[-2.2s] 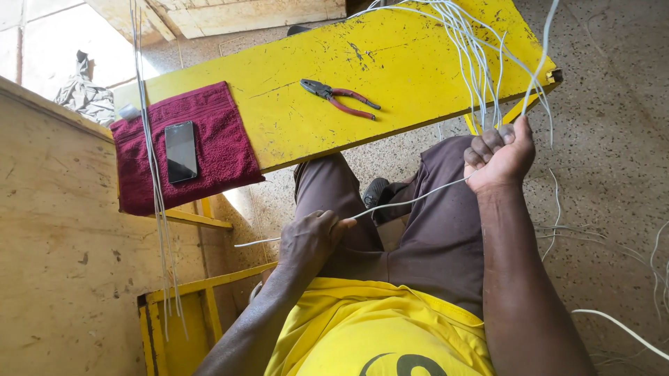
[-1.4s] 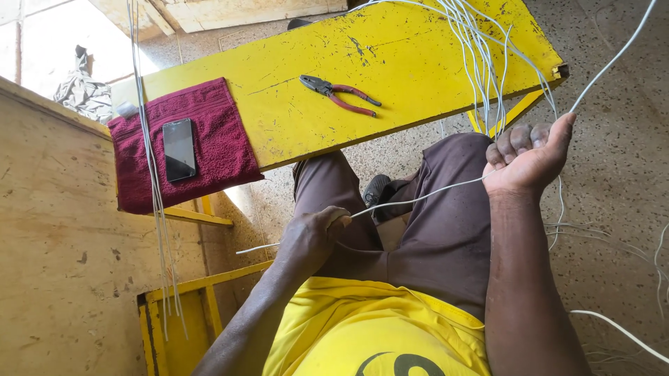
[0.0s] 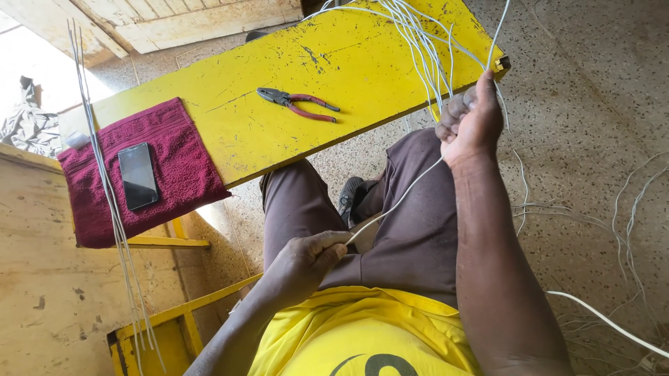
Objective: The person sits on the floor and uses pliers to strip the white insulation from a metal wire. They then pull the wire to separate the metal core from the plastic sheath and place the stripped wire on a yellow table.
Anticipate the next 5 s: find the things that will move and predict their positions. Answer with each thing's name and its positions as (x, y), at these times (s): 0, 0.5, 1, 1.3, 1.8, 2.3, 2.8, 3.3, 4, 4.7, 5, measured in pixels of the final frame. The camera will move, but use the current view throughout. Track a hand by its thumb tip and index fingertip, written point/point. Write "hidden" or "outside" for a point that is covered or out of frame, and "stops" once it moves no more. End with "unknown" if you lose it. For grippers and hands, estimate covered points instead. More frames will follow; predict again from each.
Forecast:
single white wire: (436, 164) (446, 160) (441, 160) (432, 170) (439, 162) (439, 170) (431, 163) (413, 165) (405, 170) (422, 150) (408, 155)
left hand: (343, 250)/(355, 243) (313, 243)/(321, 259) (320, 244)/(322, 248) (333, 249)/(350, 230) (358, 251)/(375, 221) (350, 270)/(388, 241) (373, 245)/(367, 263) (370, 231)/(385, 239) (372, 243)/(378, 278) (351, 230)/(369, 212) (341, 235)/(361, 219)
right hand: (494, 70)/(474, 107) (510, 70)/(493, 107) (511, 68)/(488, 105) (473, 83)/(463, 112) (445, 98)/(436, 84) (439, 93)/(427, 77) (434, 78)/(420, 61) (414, 70)/(398, 51) (396, 66)/(375, 49) (532, 97)/(478, 114) (512, 99)/(464, 123)

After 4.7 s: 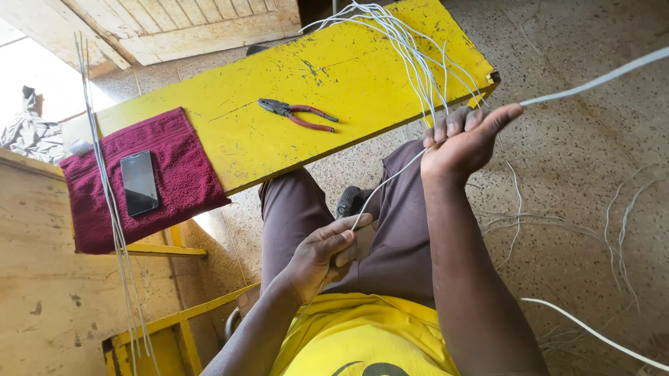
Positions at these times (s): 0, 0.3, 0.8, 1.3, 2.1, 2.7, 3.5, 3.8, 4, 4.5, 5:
single white wire: (417, 157) (404, 161) (404, 157) (420, 155) (418, 169) (414, 165) (415, 162) (412, 173) (412, 176) (407, 176) (404, 179)
left hand: (349, 234)/(366, 217) (339, 239)/(359, 224) (354, 245)/(370, 226) (352, 245)/(369, 222) (372, 259)/(383, 229) (379, 239)/(391, 224) (363, 231)/(370, 206) (373, 241)/(379, 210) (378, 249)/(386, 218) (375, 232)/(383, 204) (379, 237)/(387, 209)
right hand: (518, 106)/(469, 123) (500, 108)/(456, 131) (521, 99)/(468, 125) (524, 119)/(478, 136) (506, 107)/(464, 103) (504, 108)/(464, 103) (494, 126)/(464, 139) (494, 108)/(454, 106) (476, 93)/(446, 123) (460, 91)/(436, 124) (441, 82)/(423, 116)

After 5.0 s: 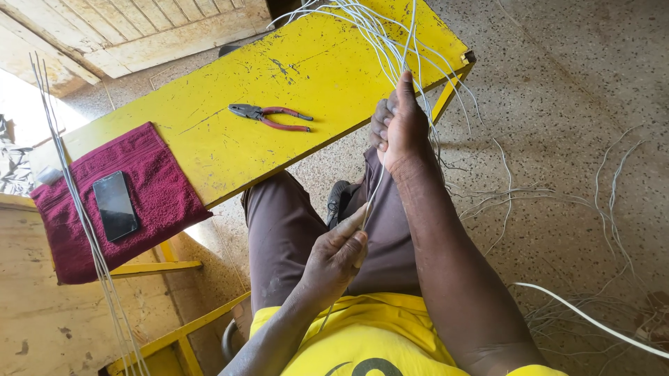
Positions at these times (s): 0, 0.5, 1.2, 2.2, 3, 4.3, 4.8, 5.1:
left hand: (362, 236)/(368, 206) (354, 226)/(363, 200) (342, 224)/(356, 217) (345, 232)/(364, 218) (358, 248)/(369, 232) (355, 220)/(368, 214) (366, 234)/(370, 207) (361, 235)/(366, 205)
right hand: (408, 70)/(394, 107) (394, 75)/(385, 108) (394, 79)/(392, 110) (416, 81)/(402, 120) (406, 82)/(388, 124) (381, 96)/(363, 89) (356, 104)/(338, 97) (353, 104)/(337, 103)

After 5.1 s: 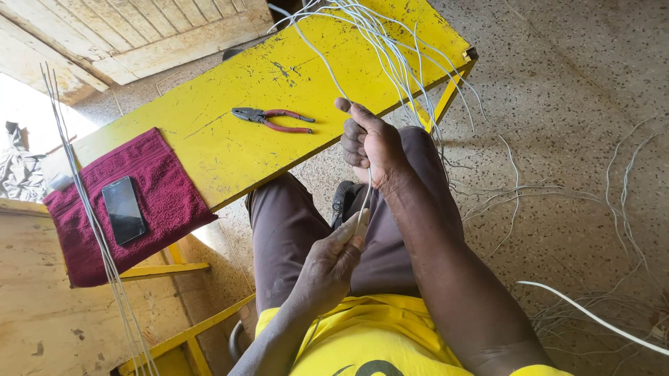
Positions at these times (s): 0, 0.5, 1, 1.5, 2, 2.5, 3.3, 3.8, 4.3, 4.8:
single white wire: (370, 178) (372, 171) (377, 164) (383, 170) (374, 164) (376, 169) (375, 166) (376, 167) (377, 176) (383, 166)
left hand: (363, 238)/(368, 208) (364, 216)/(383, 204) (354, 219)/(367, 194) (367, 231)/(375, 202) (350, 222)/(369, 205) (351, 223)/(368, 217) (351, 208)/(360, 205) (352, 214)/(365, 188) (365, 234)/(373, 213) (345, 201)/(366, 227)
right hand: (354, 106)/(337, 105) (393, 82)/(369, 112) (453, 91)/(421, 117) (422, 76)/(401, 106) (441, 86)/(408, 106) (455, 73)/(417, 115) (470, 91)/(426, 122) (454, 88)/(419, 120) (413, 85)/(391, 120) (465, 84)/(434, 112)

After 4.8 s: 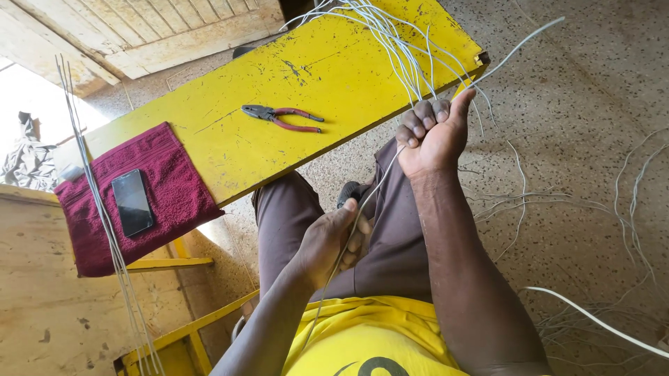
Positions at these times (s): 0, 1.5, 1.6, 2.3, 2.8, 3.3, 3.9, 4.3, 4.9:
single white wire: (389, 168) (384, 184) (383, 187) (395, 169) (391, 169) (393, 170) (385, 171) (391, 179) (388, 185)
left hand: (350, 202)/(370, 228) (366, 212)/(359, 251) (367, 213)/(361, 253) (362, 213)/(375, 215) (363, 209)/(373, 215) (359, 219)/(374, 242) (355, 224)/(379, 221) (362, 225)/(377, 202) (365, 235)/(378, 211)
right hand: (473, 88)/(442, 116) (423, 77)/(412, 127) (416, 77)/(408, 130) (501, 84)/(461, 117) (504, 88)/(450, 129) (512, 75)/(465, 116) (492, 74)/(452, 118) (474, 95)/(454, 120) (420, 99)/(413, 118)

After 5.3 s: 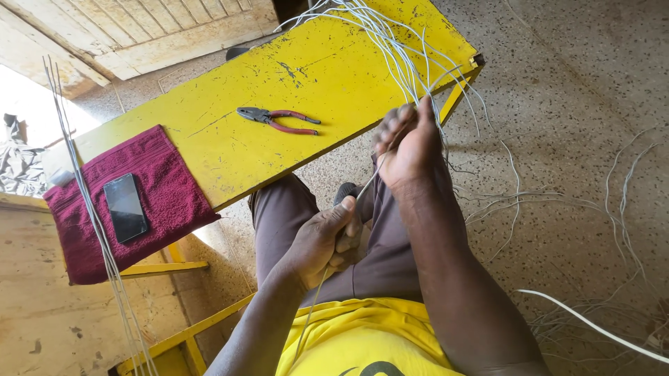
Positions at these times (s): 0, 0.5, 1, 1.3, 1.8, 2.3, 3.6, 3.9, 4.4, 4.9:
single white wire: (369, 183) (389, 193) (385, 196) (387, 197) (381, 194) (387, 189) (406, 189) (394, 188) (404, 196) (381, 194)
left hand: (348, 197)/(359, 233) (364, 210)/(362, 254) (361, 204)/(364, 248) (368, 209)/(356, 250) (364, 210)/(382, 227) (374, 212)/(382, 223) (374, 231)/(390, 248) (362, 224)/(390, 217) (379, 238)/(395, 215) (367, 234)/(383, 218)
right hand: (428, 97)/(404, 116) (470, 72)/(445, 111) (459, 74)/(432, 112) (454, 77)/(426, 117) (455, 81)/(421, 120) (491, 82)/(453, 120) (508, 74)/(474, 119) (504, 75)/(463, 119) (451, 82)/(442, 112) (423, 86)/(412, 93)

